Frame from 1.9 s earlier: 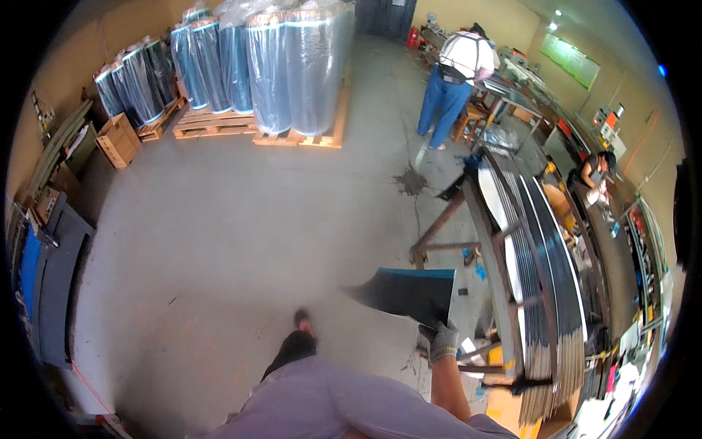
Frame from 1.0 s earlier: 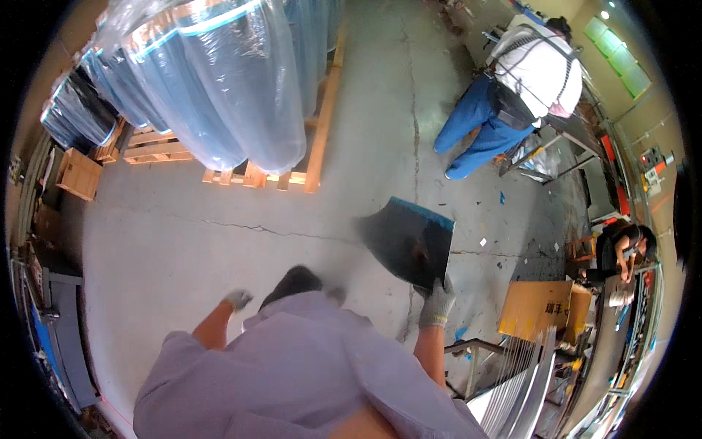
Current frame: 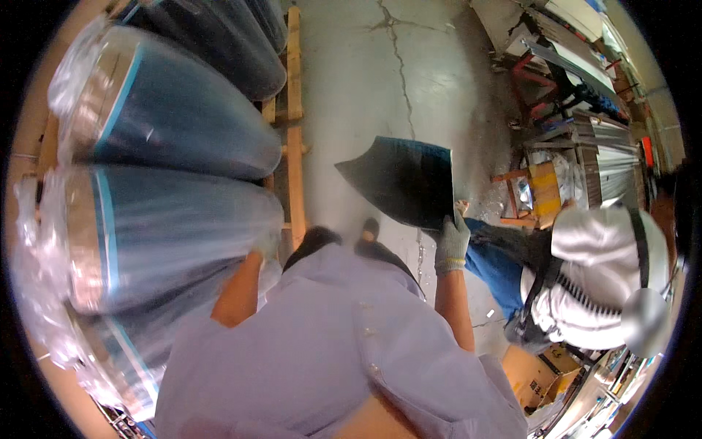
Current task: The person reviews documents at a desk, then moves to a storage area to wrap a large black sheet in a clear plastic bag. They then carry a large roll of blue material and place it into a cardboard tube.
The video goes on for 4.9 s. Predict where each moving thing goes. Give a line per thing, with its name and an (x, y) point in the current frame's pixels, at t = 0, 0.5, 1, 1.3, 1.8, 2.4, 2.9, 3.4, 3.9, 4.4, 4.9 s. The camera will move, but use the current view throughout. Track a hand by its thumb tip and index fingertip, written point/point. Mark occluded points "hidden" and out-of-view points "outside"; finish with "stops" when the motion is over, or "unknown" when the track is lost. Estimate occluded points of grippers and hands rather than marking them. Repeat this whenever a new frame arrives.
black sheet with blue edge: (404, 181) (387, 20) outside outside outside outside outside (126, 13) (96, 47) (80, 75) (88, 68)
left hand: (278, 227)/(273, 223) (278, 116)/(274, 119) outside (273, 23)/(270, 30) outside outside outside (122, 24)/(120, 27) (92, 55)/(91, 57) (76, 83)/(76, 85) (87, 93)/(87, 94)
right hand: (447, 218)/(446, 203) (429, 31)/(427, 30) outside outside outside outside outside outside (122, 16)/(123, 15) (98, 47)/(98, 48) (89, 50)/(90, 50)

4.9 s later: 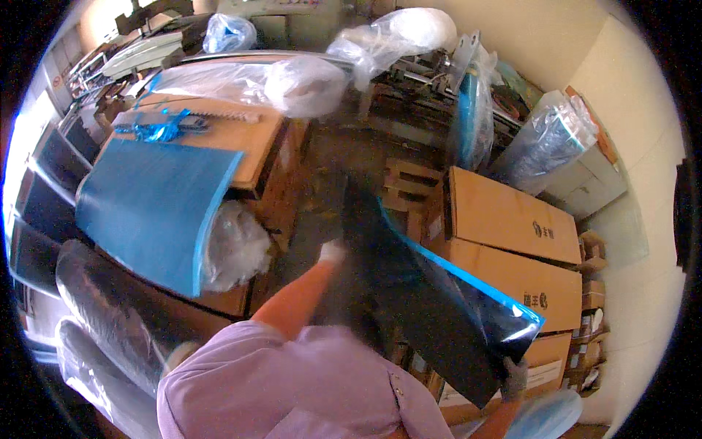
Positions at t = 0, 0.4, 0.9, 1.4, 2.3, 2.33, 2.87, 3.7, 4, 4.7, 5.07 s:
black sheet with blue edge: (433, 299) (446, 191) (442, 149) (404, 156) (391, 117) (391, 116) (385, 91) (401, 97) (397, 102) (380, 88) (355, 89)
long clear plastic bag: (263, 85) (263, 85) (263, 85) (263, 85) (282, 72) (281, 74) (277, 79) (267, 76) (268, 78) (270, 84) (283, 97)
left hand: (348, 248)/(348, 243) (371, 179)/(374, 184) (363, 136)/(351, 139) (299, 62)/(298, 37) (312, 24)/(302, 24) (314, 24)/(304, 24) (311, 29)/(302, 29) (290, 40)/(285, 36) (293, 38)/(287, 36) (294, 55)/(295, 52) (333, 79)/(330, 78)
right hand: (509, 357)/(510, 347) (530, 284)/(530, 281) (538, 248)/(537, 248) (503, 236)/(501, 233) (459, 171)/(457, 168) (459, 168)/(457, 165) (434, 119)/(432, 117) (429, 121)/(427, 117) (423, 116)/(422, 111) (405, 105)/(401, 103) (382, 101)/(378, 99)

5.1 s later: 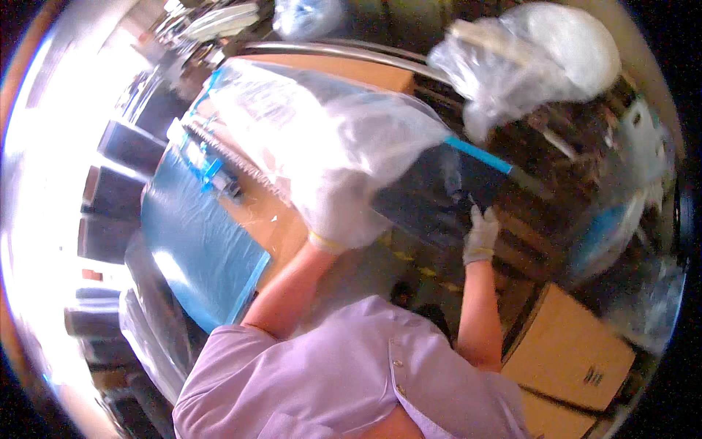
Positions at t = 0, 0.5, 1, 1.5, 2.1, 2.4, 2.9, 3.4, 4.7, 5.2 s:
black sheet with blue edge: (422, 187) (324, 93) (311, 80) (327, 98) stops
long clear plastic bag: (329, 143) (309, 124) (309, 112) (344, 144) (337, 145) (332, 155) (374, 170) (408, 194) (401, 170) (420, 152)
left hand: (368, 189)/(366, 182) (362, 183)/(355, 180) (349, 162)/(346, 150) (307, 213)/(290, 211) (277, 222)/(271, 221) (287, 221)/(280, 217) (293, 265)/(277, 251) (320, 288)/(312, 269) (361, 154)/(380, 139) (396, 99)/(399, 82)
right hand: (470, 203)/(466, 194) (402, 145)/(397, 147) (363, 132)/(360, 136) (464, 120)/(464, 111) (461, 106)/(463, 95) (441, 119)/(441, 114) (551, 105)/(549, 106) (574, 141)/(573, 142) (519, 248)/(518, 236) (542, 265)/(540, 262)

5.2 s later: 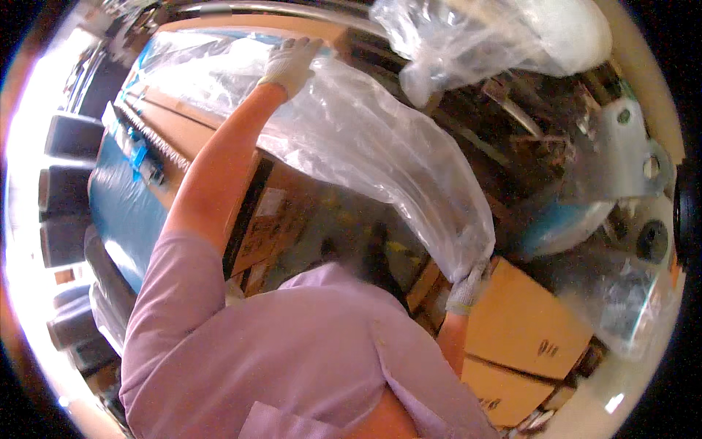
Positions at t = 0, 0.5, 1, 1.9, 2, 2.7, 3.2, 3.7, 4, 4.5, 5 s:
long clear plastic bag: (340, 126) (349, 149) (320, 142) (321, 150) (310, 142) (244, 77) (230, 84) (206, 79) (206, 67) (218, 91) (227, 85)
left hand: (311, 65)/(316, 45) (356, 208)/(377, 181) (370, 221)/(400, 203) (314, 131)/(295, 88) (370, 183)/(360, 130) (224, 145)/(233, 144) (256, 152)/(261, 154) (219, 135)/(220, 141) (184, 129)/(196, 132) (183, 134)/(191, 139) (261, 102)/(260, 105)
right hand: (482, 258)/(482, 250) (500, 258)/(503, 246) (470, 247)/(452, 212) (574, 256)/(581, 239) (588, 119)/(590, 89) (351, 99)/(358, 99) (315, 88)/(320, 95) (304, 62)/(302, 64) (286, 31)/(288, 32) (278, 35)/(296, 34) (275, 29)/(276, 42)

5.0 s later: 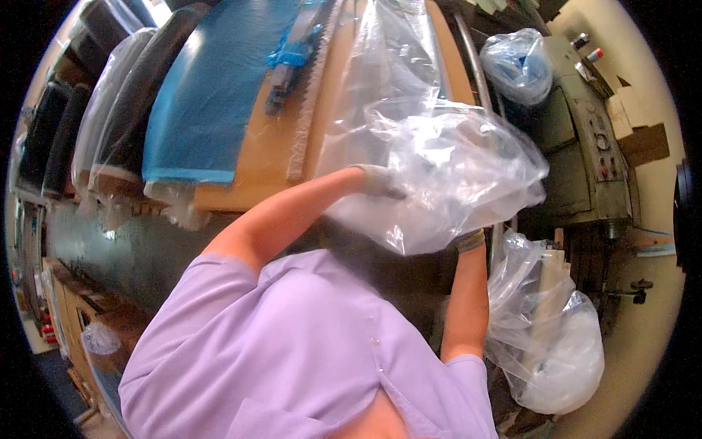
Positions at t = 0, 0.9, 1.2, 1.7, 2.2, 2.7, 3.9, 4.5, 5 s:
long clear plastic bag: (417, 148) (428, 140) (432, 133) (411, 110) (426, 126) (421, 128) (428, 121) (421, 137) (428, 137)
left hand: (408, 195)/(405, 189) (440, 170)/(446, 153) (442, 196)/(442, 185) (438, 149)/(443, 150) (438, 188)/(436, 178) (266, 128)/(259, 134) (415, 177)/(409, 172) (441, 215)/(446, 211) (430, 204)/(437, 206)
right hand: (485, 186)/(470, 181) (475, 171)/(469, 168) (474, 168)/(469, 164) (457, 187)/(455, 176) (438, 189)/(440, 181) (459, 187)/(454, 184) (429, 171)/(442, 183) (438, 227)/(439, 227) (451, 209)/(450, 197)

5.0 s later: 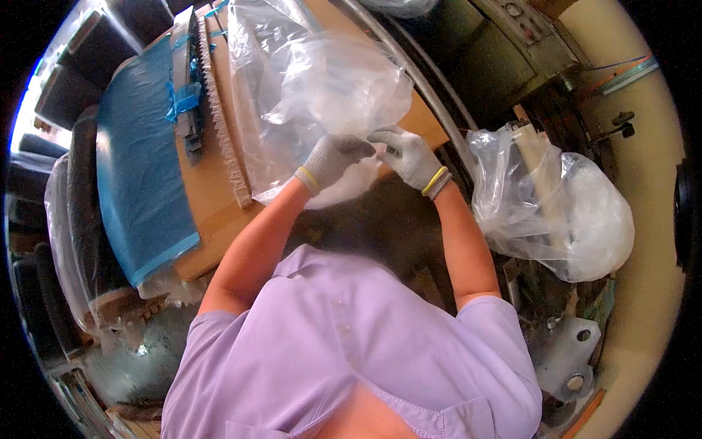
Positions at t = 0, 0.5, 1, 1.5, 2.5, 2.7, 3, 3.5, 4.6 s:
long clear plastic bag: (318, 99) (308, 95) (304, 99) (308, 93) (291, 95) (293, 94) (310, 97) (309, 94) (315, 86)
left hand: (362, 154)/(370, 151) (338, 140)/(342, 138) (327, 140)/(329, 141) (317, 133)/(329, 125) (315, 133)/(324, 135) (340, 138)/(347, 123) (347, 144)/(359, 131) (335, 135)/(341, 133) (343, 131)/(346, 123)
right hand: (381, 146)/(374, 136) (363, 124)/(350, 132) (334, 111)/(323, 129) (337, 128)/(328, 130) (335, 144)/(342, 140) (339, 137)/(338, 137) (383, 111)/(377, 133) (360, 161)/(365, 140) (359, 128)/(356, 125)

